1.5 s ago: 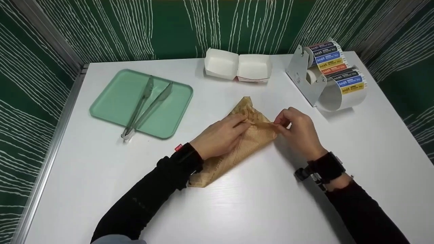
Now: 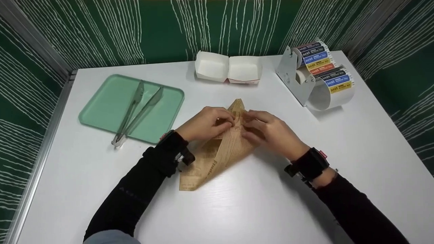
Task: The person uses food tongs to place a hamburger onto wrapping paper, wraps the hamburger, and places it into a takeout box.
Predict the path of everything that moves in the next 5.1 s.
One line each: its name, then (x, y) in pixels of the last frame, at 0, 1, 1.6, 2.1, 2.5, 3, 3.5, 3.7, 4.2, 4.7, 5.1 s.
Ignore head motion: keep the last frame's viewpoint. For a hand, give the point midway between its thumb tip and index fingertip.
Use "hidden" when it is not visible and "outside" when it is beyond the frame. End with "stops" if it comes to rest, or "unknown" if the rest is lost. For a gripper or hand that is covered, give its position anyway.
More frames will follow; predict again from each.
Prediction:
left hand: (241, 125) (243, 103) (238, 108) (240, 107) (240, 107) (235, 107) (236, 103) (237, 107) (235, 106) (228, 112) (215, 126)
right hand: (252, 128) (246, 130) (246, 135) (247, 137) (248, 138) (248, 142) (249, 142) (250, 142) (251, 142) (250, 138) (250, 134)

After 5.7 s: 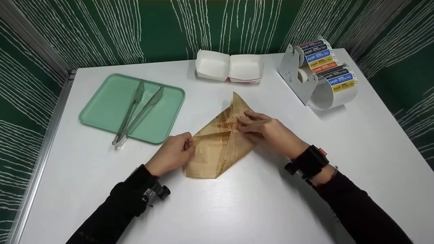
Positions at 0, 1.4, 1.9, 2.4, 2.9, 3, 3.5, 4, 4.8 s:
hamburger in brown wrapping paper: (227, 134) (233, 131) (238, 129) (239, 128) (245, 127) (245, 126) (247, 126) (249, 126) (242, 125)
left hand: (201, 147) (227, 130) (243, 117) (243, 117) (246, 114) (246, 114) (244, 115) (248, 113) (246, 112)
right hand: (251, 133) (251, 135) (253, 137) (255, 139) (257, 153) (257, 150) (262, 155) (266, 146) (255, 127)

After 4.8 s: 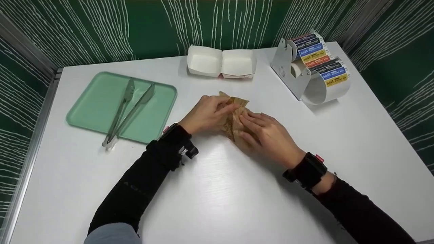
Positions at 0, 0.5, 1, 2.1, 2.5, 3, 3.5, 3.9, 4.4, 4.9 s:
hamburger in brown wrapping paper: (236, 122) (235, 122) (233, 122) (231, 121) (227, 120) (225, 121) (225, 122) (225, 122) (222, 125) (221, 125)
left hand: (240, 109) (240, 108) (240, 109) (217, 116) (215, 116) (215, 116) (210, 112) (215, 112) (212, 113) (222, 108)
right hand: (249, 124) (248, 121) (245, 120) (245, 124) (237, 116) (239, 124) (243, 131) (242, 131) (236, 120) (233, 120)

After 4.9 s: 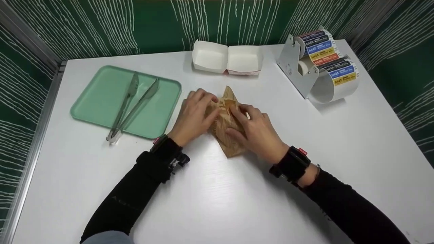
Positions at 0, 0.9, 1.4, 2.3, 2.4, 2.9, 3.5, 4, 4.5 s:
yellow label sticker: (344, 78) (344, 78) (344, 78) (344, 78) (344, 78) (344, 78) (338, 77) (332, 74) (331, 76)
left hand: (227, 105) (236, 115) stops
right hand: (238, 117) (265, 114) (359, 79) (363, 77) (361, 77) (359, 78) (343, 80) (330, 77) (330, 80)

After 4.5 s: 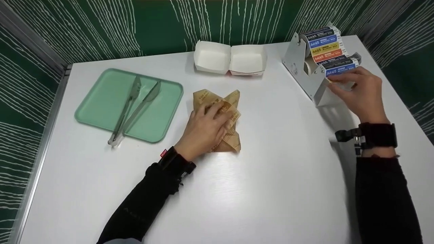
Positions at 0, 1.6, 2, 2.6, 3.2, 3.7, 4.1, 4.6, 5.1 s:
yellow label sticker: (336, 80) (379, 66) (335, 77) (263, 94) (236, 104) (227, 110) stops
right hand: (338, 80) (401, 65) outside (284, 95) (255, 102) (242, 112) (241, 113) (245, 108) (245, 106)

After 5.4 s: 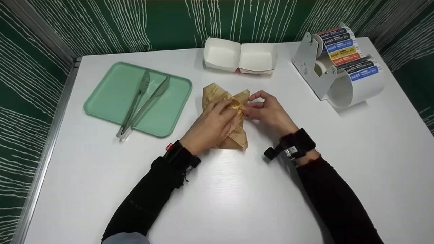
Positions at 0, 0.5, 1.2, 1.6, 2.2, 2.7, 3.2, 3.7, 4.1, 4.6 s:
hamburger in brown wrapping paper: (227, 117) (226, 117) (226, 117) (226, 117) (222, 117) (215, 120) (214, 120) (209, 121) (207, 122) (203, 122)
white clamshell takeout box: (240, 56) (240, 56) (240, 56) (240, 56) (240, 56) (240, 56) (240, 56) (241, 65) (252, 79) (264, 93)
yellow label sticker: (237, 107) (237, 107) (237, 108) (237, 109) (235, 111) (229, 113) (227, 115) (224, 118) (222, 119) (218, 122)
left hand: (244, 115) (243, 117) (242, 116) (240, 117) (236, 116) (231, 117) (229, 117) (227, 118) (225, 120) (221, 120)
right hand: (254, 104) (255, 105) (255, 107) (254, 107) (257, 80) (245, 71) (245, 70) (258, 76) (277, 83) (289, 93)

